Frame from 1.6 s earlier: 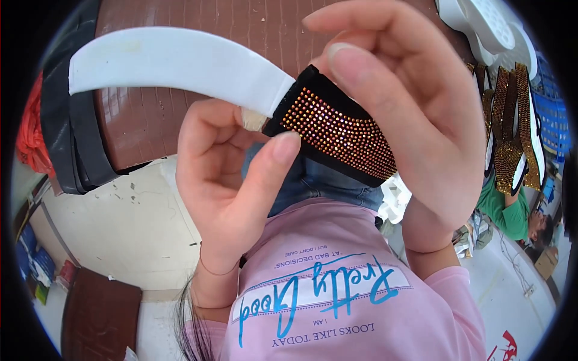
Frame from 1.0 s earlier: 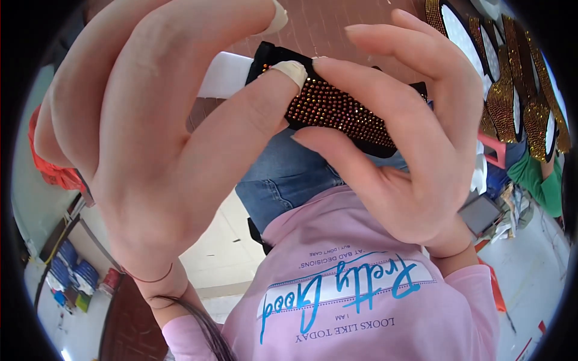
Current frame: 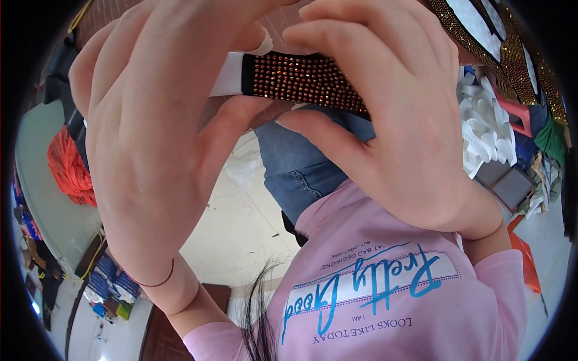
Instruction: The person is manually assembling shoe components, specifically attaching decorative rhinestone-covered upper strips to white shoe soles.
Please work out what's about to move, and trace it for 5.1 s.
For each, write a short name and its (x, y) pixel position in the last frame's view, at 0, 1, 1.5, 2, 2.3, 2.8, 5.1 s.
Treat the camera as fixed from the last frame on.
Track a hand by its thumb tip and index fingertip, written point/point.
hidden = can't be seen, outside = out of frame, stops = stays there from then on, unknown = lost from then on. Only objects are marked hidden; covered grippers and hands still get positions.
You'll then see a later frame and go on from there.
white shoe sole: (228, 75) (219, 76) (225, 74) (230, 73) (237, 57) (228, 44) (216, 61)
black strip with gold rhinestones: (312, 81) (321, 80) (354, 89) (354, 91) (362, 70) (344, 59) (350, 88)
left hand: (270, 107)/outside (247, 77)/(263, 22) (188, 125)/(141, 116) (308, 128)/(254, 104) (310, 102)/(252, 72) (293, 95)/(243, 70) (295, 116)/(233, 118)
right hand: (339, 62)/(309, 28) (332, 109)/(311, 67) (349, 89)/(343, 32) (371, 46)/(338, 51) (383, 22)/(343, 36) (325, 13)/(257, 25) (336, 45)/(287, 27)

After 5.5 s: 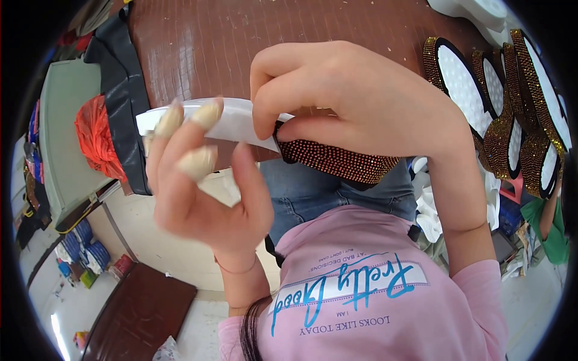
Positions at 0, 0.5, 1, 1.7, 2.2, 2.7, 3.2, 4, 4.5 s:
white shoe sole: (237, 122) (257, 121) (260, 133) (269, 133) (257, 118) (250, 118) (251, 145) (249, 129) (251, 124)
black strip with gold rhinestones: (339, 161) (347, 158) (326, 170) (348, 167) (350, 158) (340, 156) (317, 171) (297, 150) (314, 154)
left hand: (234, 144)/(201, 156) (251, 121)/(204, 115) (253, 126)/(231, 119) (255, 176)/(213, 161) (333, 176)/(258, 135) (367, 158)/(262, 126) (311, 162)/(242, 171) (297, 176)/(234, 160) (302, 168)/(235, 153)
right hand: (298, 127)/(291, 135) (318, 127)/(318, 127) (327, 114)/(302, 101) (333, 135)/(305, 129) (339, 123)/(315, 123) (340, 127)/(303, 127) (320, 133)/(266, 74) (317, 137)/(289, 101) (324, 128)/(304, 119)

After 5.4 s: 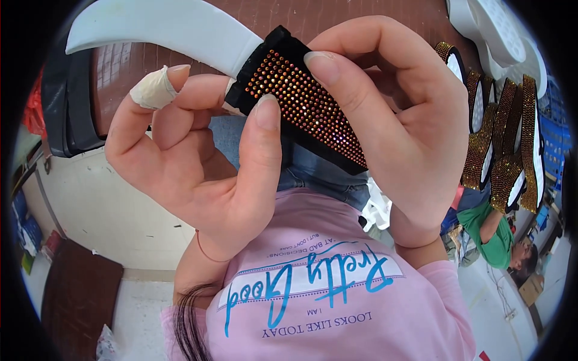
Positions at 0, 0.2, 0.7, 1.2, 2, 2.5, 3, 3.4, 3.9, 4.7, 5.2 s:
white shoe sole: (230, 45) (229, 45) (229, 41) (223, 41) (228, 40) (227, 52) (232, 51) (238, 48) (234, 51) (237, 63) (253, 62)
black strip with gold rhinestones: (312, 108) (311, 108) (304, 101) (295, 96) (309, 83) (306, 110) (306, 108) (319, 110) (309, 120) (303, 111) (333, 120)
left hand: (257, 112)/(163, 72) (261, 110)/(166, 68) (252, 98)/(156, 63) (241, 96)/(159, 54) (227, 87)/(164, 46) (244, 122)/(181, 69) (256, 136)/(186, 74) (268, 135)/(208, 77) (260, 121)/(204, 67) (269, 144)/(187, 81) (290, 144)/(207, 81)
right hand: (323, 71)/(312, 56) (316, 70)/(307, 54) (300, 59)/(295, 40) (284, 52)/(280, 26) (295, 105)/(275, 30) (312, 81)/(303, 56) (319, 67)/(310, 66) (318, 74)/(318, 68) (313, 106)/(299, 60) (322, 77)/(311, 54) (347, 93)/(327, 73)

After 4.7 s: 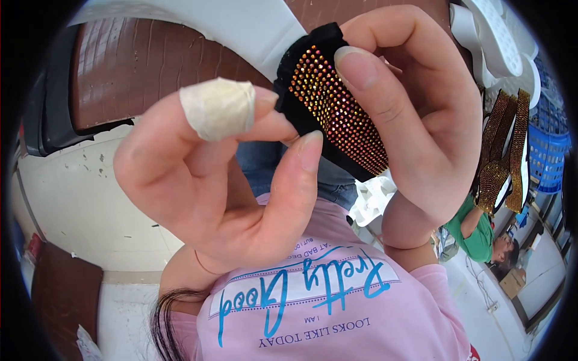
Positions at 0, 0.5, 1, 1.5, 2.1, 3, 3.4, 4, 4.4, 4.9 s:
white shoe sole: (262, 43) (287, 43) (281, 50) (293, 64) (291, 56) (266, 37) (261, 36) (264, 26) (270, 21) (263, 26)
black strip with gold rhinestones: (336, 110) (371, 124) (369, 136) (387, 146) (379, 142) (349, 99) (345, 100) (344, 82) (338, 114) (342, 110)
left hand: (288, 144)/(201, 54) (311, 145)/(233, 57) (321, 152)/(332, 119) (345, 160)/(384, 225) (307, 160)/(343, 156) (278, 124)/(176, 72) (267, 111)/(157, 68) (244, 102)/(145, 53) (267, 115)/(180, 39) (276, 114)/(203, 33)
right hand: (353, 74)/(344, 47) (382, 97)/(368, 72) (376, 106)/(365, 83) (397, 157)/(394, 124) (390, 116)/(391, 87) (333, 126)/(325, 21) (324, 128)/(320, 26) (308, 93)/(315, 11) (310, 78)/(309, 22) (334, 72)/(313, 17)

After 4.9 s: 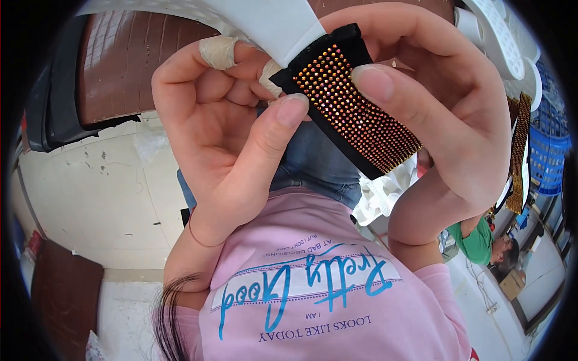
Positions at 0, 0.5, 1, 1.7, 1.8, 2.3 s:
white shoe sole: (280, 32) (279, 28) (286, 31) (290, 30) (288, 31) (290, 18)
black strip with gold rhinestones: (352, 113) (362, 109) (362, 127) (370, 112) (368, 113) (391, 112)
left hand: (290, 115)/(221, 35) (303, 103)/(229, 26) (312, 103)/(236, 31) (295, 112)/(236, 35) (294, 113)/(235, 38) (270, 114)/(312, 47)
right hand: (345, 77)/(326, 25) (371, 65)/(354, 12) (359, 95)/(347, 24) (370, 62)/(346, 31) (371, 71)/(347, 44) (383, 36)/(365, 6)

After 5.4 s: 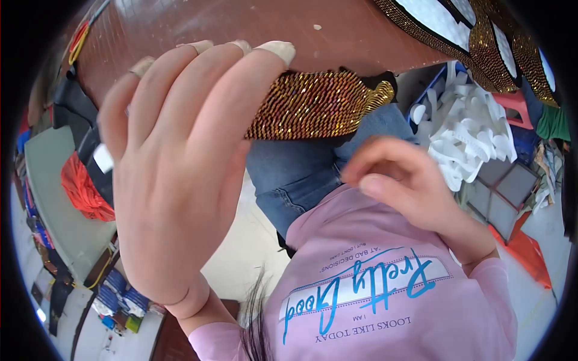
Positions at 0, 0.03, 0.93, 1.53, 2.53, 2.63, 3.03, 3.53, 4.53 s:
white shoe sole: (105, 158) (113, 152) (286, 136) (275, 138) (157, 215) (159, 214) (143, 187) (146, 227) (170, 150)
black strip with gold rhinestones: (312, 106) (311, 107) (414, 84) (331, 44) (166, 29) (162, 45) (150, 46) (159, 62) (191, 41)
left hand: (225, 138)/(267, 60) (232, 134)/(274, 57) (355, 175)/(274, 112) (324, 156)/(202, 67) (182, 133)/(125, 72) (172, 131)/(127, 82) (163, 109)/(123, 65) (174, 182)/(98, 67) (221, 147)/(121, 92)
right hand: (374, 193)/(356, 163) (362, 185)/(345, 164) (444, 53)/outside outside unknown

